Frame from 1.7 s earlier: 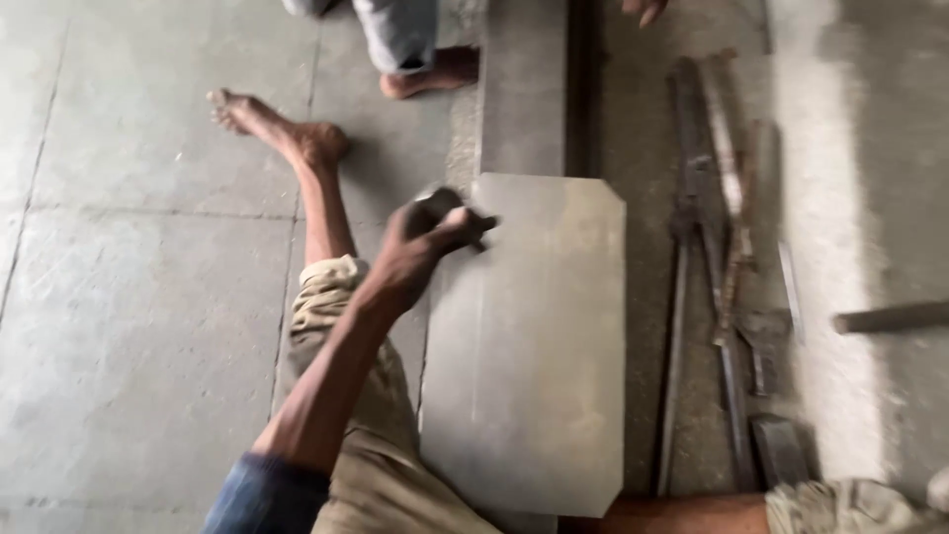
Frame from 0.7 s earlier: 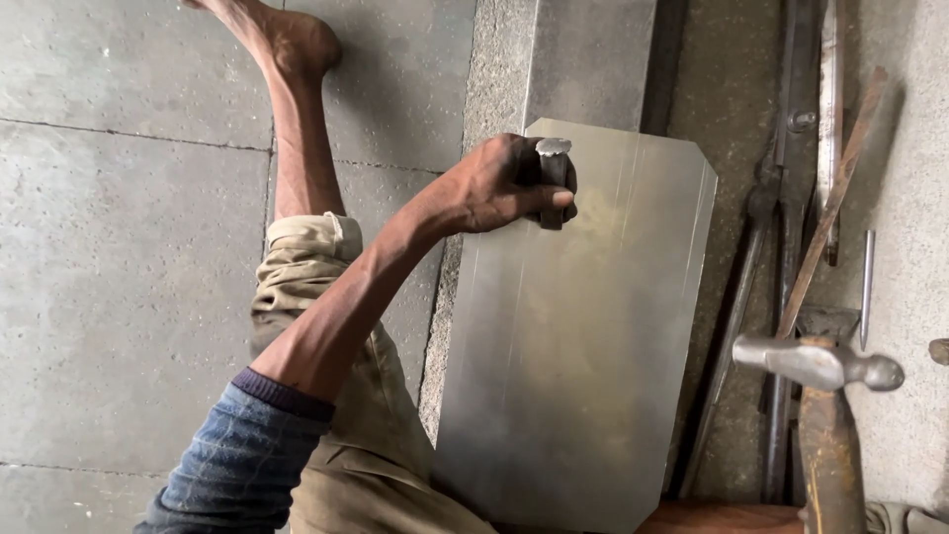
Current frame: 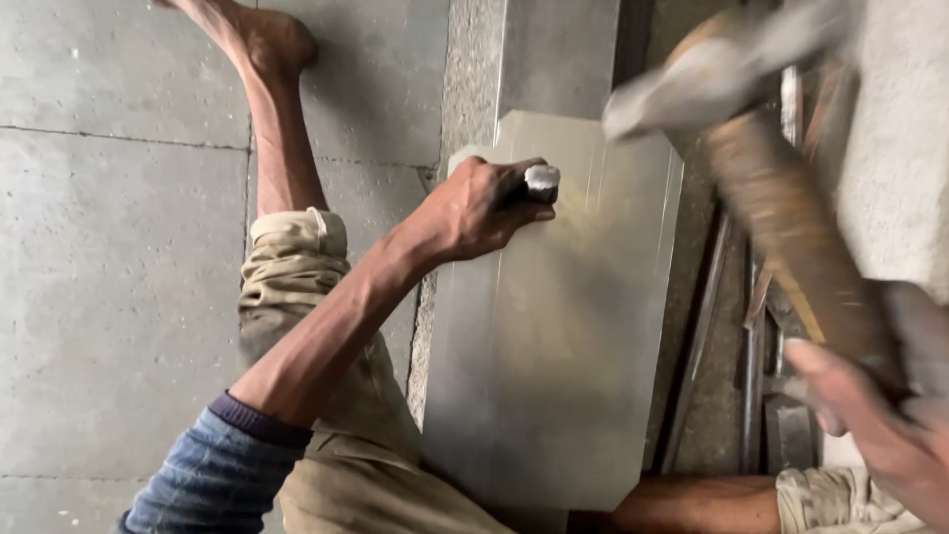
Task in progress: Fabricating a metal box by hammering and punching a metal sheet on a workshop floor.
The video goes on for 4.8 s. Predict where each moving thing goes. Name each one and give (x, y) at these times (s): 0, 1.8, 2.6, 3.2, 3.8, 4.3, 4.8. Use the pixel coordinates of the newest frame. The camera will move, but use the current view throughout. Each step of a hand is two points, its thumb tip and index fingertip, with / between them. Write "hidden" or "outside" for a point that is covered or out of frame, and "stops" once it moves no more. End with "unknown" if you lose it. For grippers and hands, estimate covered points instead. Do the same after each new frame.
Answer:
short steel chisel: (540, 190) (546, 211) (549, 214) (557, 225) (561, 221) (555, 205) (561, 203)
ball-peen hammer with wooden handle: (778, 208) (655, 261) (656, 267) (699, 280) (810, 253) (696, 310) (794, 278)
left hand: (547, 215)/(536, 195) (559, 226)/(555, 201) (563, 232)/(556, 205) (566, 242)/(559, 221) (570, 241)/(562, 218) (566, 222)/(553, 208) (570, 227)/(557, 210)
right hand: (784, 360)/(805, 349) (703, 361)/(728, 328) (722, 363)/(745, 364) (726, 369)/(755, 351) (749, 376)/(785, 373) (714, 383)/(740, 383) (784, 402)/(810, 387)

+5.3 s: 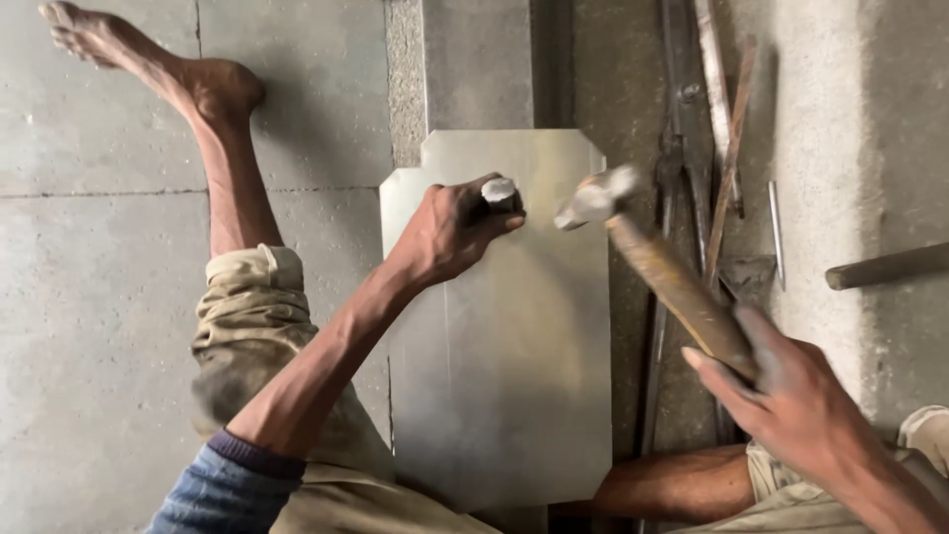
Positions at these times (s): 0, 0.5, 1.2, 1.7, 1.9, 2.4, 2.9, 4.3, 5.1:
metal sheet with clipped corners: (500, 317) (500, 317) (500, 317) (500, 317) (500, 317) (1, 155) (435, 305) (406, 271) (406, 271)
short steel chisel: (500, 202) (517, 190) (517, 187) (355, 191) (359, 298) (459, 239) (676, 110) (481, 305) (456, 309)
ball-peen hammer with wooden handle: (660, 270) (867, 176) (750, 234) (706, 280) (690, 358) (681, 376) (699, 428) (593, 348) (605, 357)
left hand: (517, 216)/(508, 202) (532, 210)/(519, 191) (533, 208)/(518, 187) (407, 206)/(402, 198) (380, 278)/(378, 282) outside (651, 141)/(616, 127) (491, 322)/(492, 297) (466, 325)/(464, 307)
right hand: (697, 360)/(719, 336) (764, 328)/(781, 318) (755, 359)/(785, 350) (713, 367)/(734, 352) (689, 396)/(693, 398) (695, 391)/(723, 352) (602, 347)/(620, 303) (634, 406)/(658, 358) (620, 420)/(625, 376)

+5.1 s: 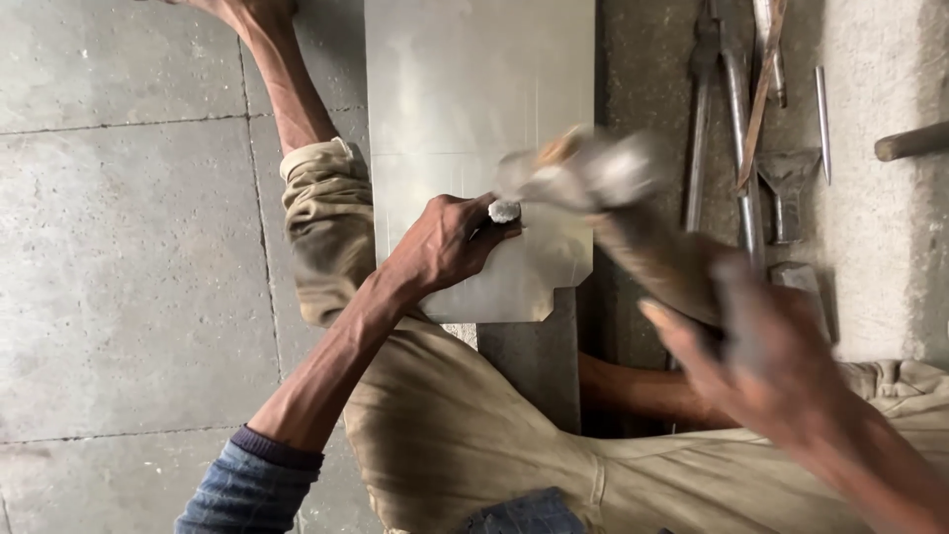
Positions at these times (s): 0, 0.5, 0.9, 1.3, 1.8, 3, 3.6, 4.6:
short steel chisel: (501, 220) (487, 203) (477, 201) (349, 119) (466, 82) (484, 115) (496, 126) (493, 125)
ball-peen hammer with wooden handle: (649, 249) (591, 227) (582, 220) (770, 263) (744, 251) (639, 105) (711, 55) (749, 145)
left hand: (512, 233)/(509, 218) (502, 215)/(501, 186) (496, 212)/(489, 199) (364, 126)/(366, 120) (478, 79)/(482, 85) (502, 131)/(489, 117) (512, 142)/(496, 129) (514, 147)/(500, 146)
right hand: (666, 307)/(670, 265) (631, 276)/(640, 232) (628, 265)/(629, 224) (708, 282)/(714, 270) (721, 311)/(736, 308) (675, 203)/(705, 163) (679, 192)/(711, 165) (746, 230)/(767, 230)

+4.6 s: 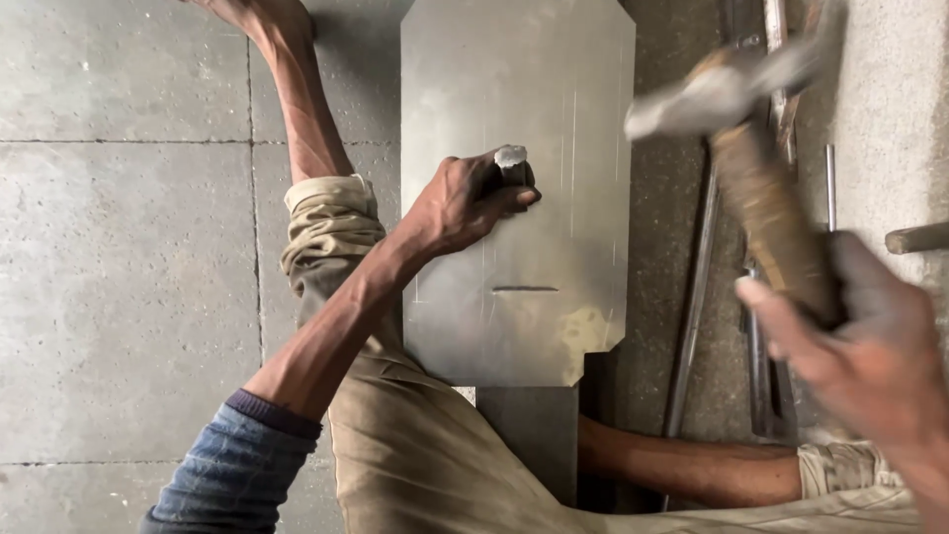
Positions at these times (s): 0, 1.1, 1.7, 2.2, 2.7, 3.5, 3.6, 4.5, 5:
short steel chisel: (513, 169) (535, 202) (520, 185) (517, 189) (532, 195) (523, 178) (526, 182) (536, 185) (529, 180)
ball-peen hammer with wooden handle: (764, 208) (656, 212) (744, 242) (683, 217) (905, 192) (699, 252) (692, 262) outside (731, 233)
left hand: (534, 194)/(519, 190) (541, 216)/(535, 196) (529, 203)/(518, 193) (534, 211)/(527, 197) (542, 213)/(534, 197) (542, 201)/(534, 190) (543, 198)/(531, 194) (548, 206)/(535, 199) (549, 198)/(541, 192)
right hand: (757, 291)/(777, 292) (739, 268)/(753, 265) (737, 313)/(756, 306) (709, 311)/(738, 283) (794, 313)/(811, 335) (718, 324)/(742, 298) (707, 328)/(731, 312) (878, 288)/(870, 263) (741, 328)/(769, 317)

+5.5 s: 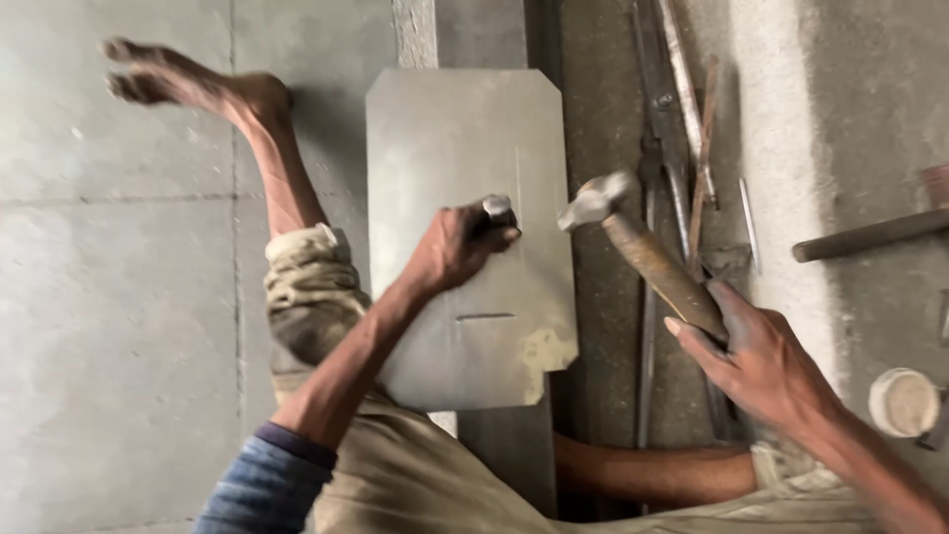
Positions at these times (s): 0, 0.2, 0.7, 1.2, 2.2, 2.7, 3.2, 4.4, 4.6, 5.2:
metal sheet with clipped corners: (470, 240) (470, 240) (470, 240) (470, 240) (470, 240) (492, 254) (545, 253) (528, 267) stops
short steel chisel: (500, 215) (513, 218) (508, 224) (512, 227) (476, 236) (358, 257) (467, 205) (510, 219) (517, 223) (432, 242)
ball-peen hammer with wooden handle: (649, 263) (711, 236) (656, 235) (635, 228) (560, 233) (694, 324) hidden (753, 399) (800, 312) (641, 301)
left hand: (521, 233)/(513, 222) (525, 232)/(515, 223) (523, 240)/(517, 222) (520, 245)/(514, 227) (475, 247)/(466, 237) (385, 240)/(381, 246) (461, 199)/(466, 184) (515, 236)/(508, 219) (515, 241)/(510, 232) (448, 231)/(448, 234)
right hand: (674, 329)/(698, 290) (714, 332)/(735, 317) (669, 317)/(689, 295) (650, 306)/(669, 291) (616, 291)/(636, 264) (590, 248)/(599, 242) (602, 351)/(601, 353) (751, 465)/(768, 448) (773, 397)/(779, 380) (641, 355)/(661, 326)

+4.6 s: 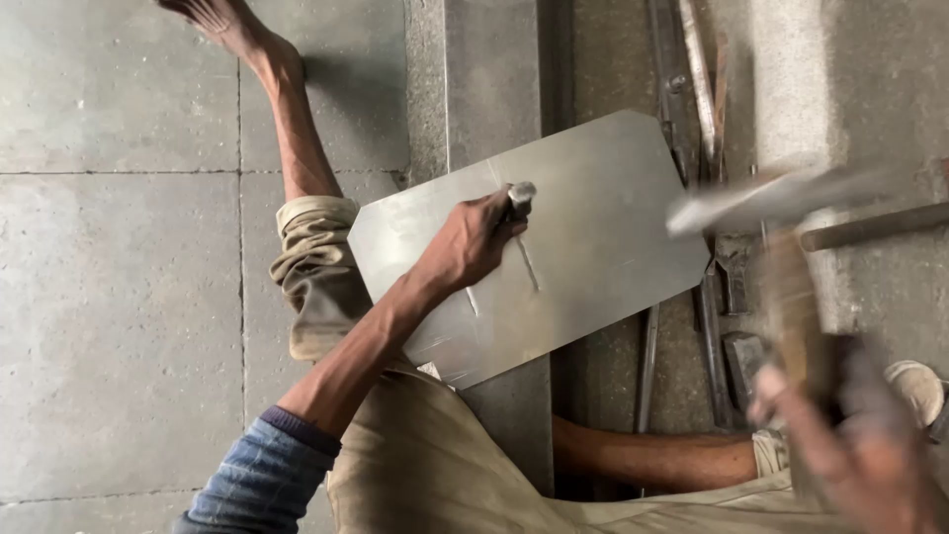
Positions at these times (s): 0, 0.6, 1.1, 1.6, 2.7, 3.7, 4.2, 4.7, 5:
metal sheet with clipped corners: (531, 249) (535, 247) (563, 269) (564, 271) (538, 258) stops
short steel chisel: (519, 205) (433, 221) (484, 191) (498, 197) (454, 203) (478, 202) (473, 202) (491, 220) (483, 208)
ball-peen hammer with wooden handle: (793, 297) (638, 285) (561, 367) (557, 369) (607, 351) (645, 262) (624, 260) (586, 238) (636, 259)
left hand: (517, 222)/(511, 213) (450, 210)/(450, 214) (503, 199)/(502, 197) (513, 214)/(505, 211) (468, 211)/(464, 214) (491, 222)/(481, 209) (490, 221)/(480, 212) (503, 235)/(488, 219) (495, 226)/(484, 215)
right hand: (763, 382)/(769, 366) (635, 340)/(656, 313) (583, 427)/(606, 377) (581, 432)/(599, 381) (618, 403)/(652, 366) (668, 346)/(691, 334) (646, 330)/(666, 294) (644, 291)/(668, 282) (661, 333)/(679, 308)

